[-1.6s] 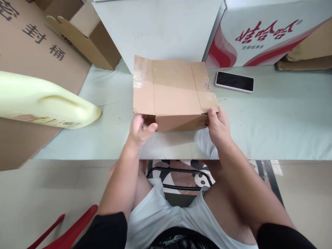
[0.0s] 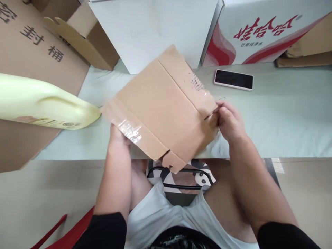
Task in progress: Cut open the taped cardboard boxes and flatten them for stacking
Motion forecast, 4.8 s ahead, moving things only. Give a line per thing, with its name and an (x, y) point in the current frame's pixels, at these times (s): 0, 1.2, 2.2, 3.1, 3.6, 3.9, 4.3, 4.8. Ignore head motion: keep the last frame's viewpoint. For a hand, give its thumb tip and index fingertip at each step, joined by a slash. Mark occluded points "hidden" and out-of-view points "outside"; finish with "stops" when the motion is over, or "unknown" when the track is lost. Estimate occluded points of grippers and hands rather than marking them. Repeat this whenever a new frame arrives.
brown cardboard box: (162, 107) outside (318, 33) stops
brown cardboard box: (84, 38) (84, 38) (84, 38) (84, 38) (79, 59) (75, 76) (139, 120) (140, 117)
left hand: (119, 101)/(133, 108) (129, 101)/(136, 99) (139, 104)/(144, 104) (94, 105)/(102, 105) (83, 102)/(89, 106) (66, 108)/(69, 113) (100, 91)/(105, 86) (121, 87)/(107, 89)
right hand: (219, 107)/(210, 106) (303, 87)/(286, 96) unknown

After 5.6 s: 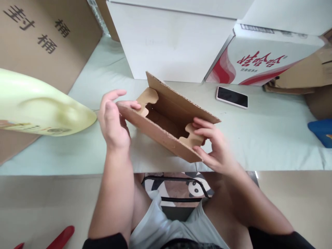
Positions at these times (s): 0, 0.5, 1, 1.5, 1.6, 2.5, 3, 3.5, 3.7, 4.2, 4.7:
brown cardboard box: (167, 119) (169, 126) (159, 121) (190, 103) (191, 108) (183, 136) (210, 158) stops
white utility knife: (208, 132) (208, 132) (208, 132) (207, 132) (207, 132) (206, 131) (282, 130) (278, 136) (269, 151) (254, 159) hidden
left hand: (111, 97)/(125, 96) (142, 107)/(147, 99) (120, 106)/(122, 98) (163, 117)/(170, 128) (166, 122)/(169, 137) (168, 125)/(165, 115) (191, 140)/(200, 125) (188, 140)/(191, 128) (193, 139)/(194, 129) stops
right hand: (195, 146)/(194, 137) (204, 151)/(201, 131) (205, 130)/(196, 120) (203, 144)/(201, 119) (209, 140)/(202, 120) (208, 134)/(208, 132) (281, 122)/(279, 119) (282, 136)/(252, 125) (258, 139)/(238, 133) (219, 136)/(215, 129) unknown

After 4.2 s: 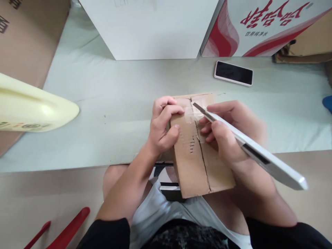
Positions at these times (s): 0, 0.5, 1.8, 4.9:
white utility knife: (249, 146) hidden (257, 154) hidden

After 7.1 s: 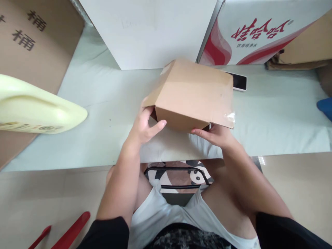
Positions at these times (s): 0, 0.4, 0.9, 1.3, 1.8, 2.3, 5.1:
brown cardboard box: (189, 95) (183, 95) (182, 92) (180, 90) (182, 91) (181, 92) (182, 136)
left hand: (167, 125)/(163, 108) (165, 119)/(159, 105) (156, 114)/(146, 102) (162, 118)/(147, 106) (166, 123)/(150, 113) (165, 123)/(151, 110) (150, 123)/(148, 109)
right hand: (189, 130)/(189, 118) (192, 125)/(197, 108) (201, 113)/(212, 106) (230, 97)/(217, 106) (216, 104)/(215, 105) (217, 104)/(214, 104) unknown

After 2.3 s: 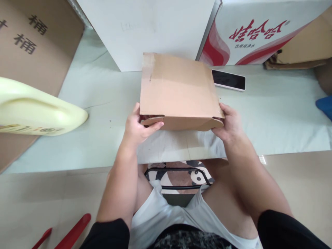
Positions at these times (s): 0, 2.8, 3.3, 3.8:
brown cardboard box: (181, 93) (182, 136) (159, 96) (162, 90)
left hand: (165, 123)/(151, 111) (150, 123)/(148, 110) (119, 105)/(118, 99) (126, 104)/(117, 94)

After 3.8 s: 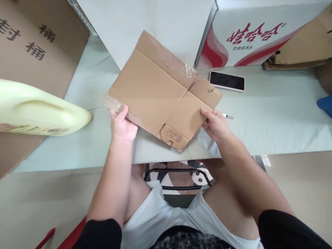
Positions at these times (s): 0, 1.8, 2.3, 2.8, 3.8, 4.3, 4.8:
brown cardboard box: (161, 91) outside (326, 29) (304, 42) stops
brown cardboard box: hidden hidden hidden hidden outside (48, 5) (72, 15)
left hand: (128, 105)/(119, 96) (136, 104)/(126, 90) (138, 103)/(131, 91) (140, 102)/(133, 89) (84, 105)/(92, 97) (78, 109)/(95, 105) (85, 115)/(97, 114)
right hand: (200, 109)/(202, 114) (326, 33)/(312, 39) (285, 64)/(284, 67) (270, 66)/(268, 65) (123, 84)/(125, 88) unknown

